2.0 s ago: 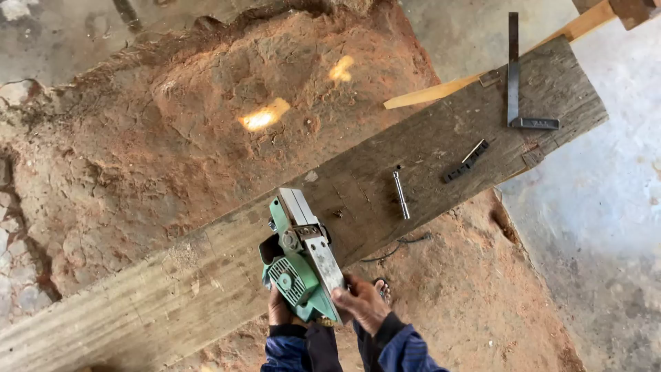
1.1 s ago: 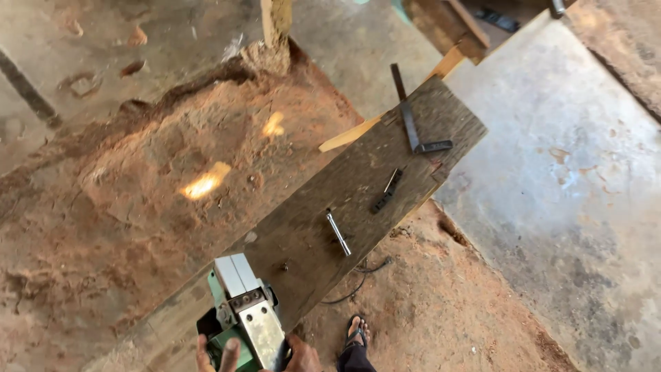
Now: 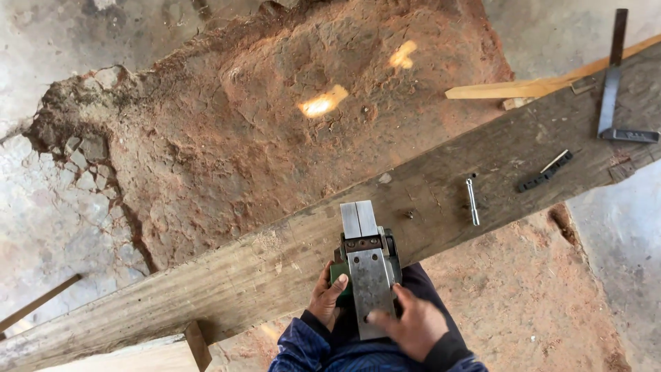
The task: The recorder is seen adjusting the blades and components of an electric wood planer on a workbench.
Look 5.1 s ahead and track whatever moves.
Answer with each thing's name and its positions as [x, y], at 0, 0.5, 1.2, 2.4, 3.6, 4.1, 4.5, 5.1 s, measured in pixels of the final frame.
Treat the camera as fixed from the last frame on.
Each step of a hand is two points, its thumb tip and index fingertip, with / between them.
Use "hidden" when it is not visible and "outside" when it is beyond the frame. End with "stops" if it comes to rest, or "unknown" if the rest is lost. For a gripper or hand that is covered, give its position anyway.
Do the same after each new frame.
left hand: [343, 277]/[335, 261] [335, 273]/[316, 253] [340, 248]/[341, 249] [340, 253]/[336, 245] [344, 251]/[336, 245] [345, 249]/[336, 245] [335, 250]/[334, 248] [338, 255]/[337, 250]
right hand: [374, 312]/[400, 284] [386, 248]/[389, 248] [382, 245]/[388, 243] [363, 248]/[368, 244] [362, 247]/[368, 244] [363, 243]/[372, 244] [383, 238]/[392, 242] [386, 243]/[393, 242]

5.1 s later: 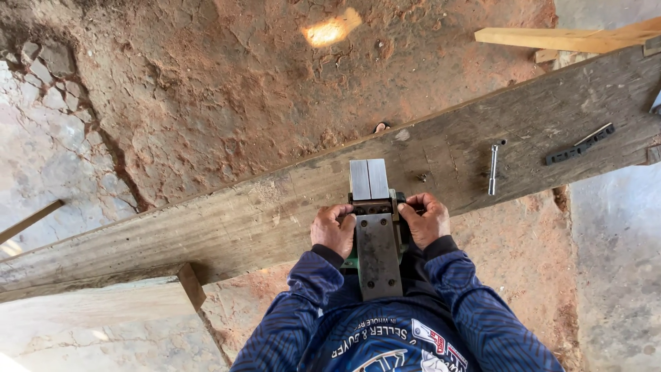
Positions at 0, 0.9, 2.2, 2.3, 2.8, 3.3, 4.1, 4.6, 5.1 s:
dark notched planer blade: [562, 156] [562, 156] [562, 156] [559, 159] [532, 167] [537, 179] [370, 203] stops
right hand: [401, 206]/[408, 205] [400, 203]/[406, 204] [551, 157]/[557, 164] [546, 164]/[553, 169] [536, 174]/[537, 194] [538, 191]/[544, 199] [388, 209]/[390, 201] stops

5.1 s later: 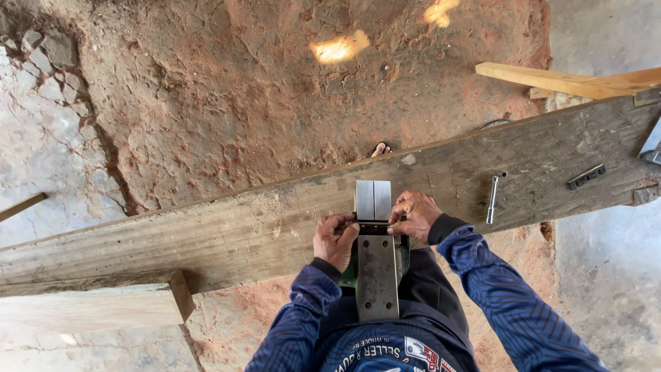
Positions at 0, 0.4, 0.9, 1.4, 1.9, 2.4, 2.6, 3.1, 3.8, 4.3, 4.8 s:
right hand: [391, 233]/[394, 225] [390, 223]/[397, 221] [390, 224]/[395, 222] [390, 223]/[393, 222] [390, 223]/[393, 221] [390, 223]/[393, 222] [398, 219]/[399, 209] [398, 220]/[408, 210] [398, 219]/[399, 214] stops

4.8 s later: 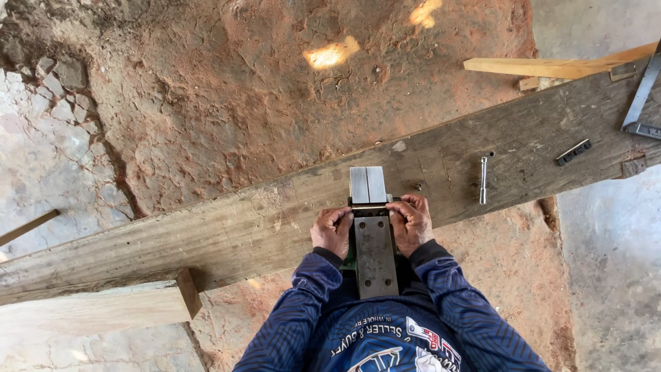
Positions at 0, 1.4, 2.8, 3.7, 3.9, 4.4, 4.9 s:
small metal bolt: [418, 187] [418, 187] [424, 188] [374, 208] stops
left hand: [350, 215]/[348, 210] [359, 211]/[347, 211] [361, 211]/[347, 211] [363, 208]/[348, 210] [364, 208]/[348, 209] stops
right hand: [392, 211]/[389, 207] [390, 213]/[390, 207] [416, 192]/[422, 194] [378, 214]/[383, 212] [374, 211]/[380, 211] [377, 215]/[376, 211] [374, 210]/[373, 204]

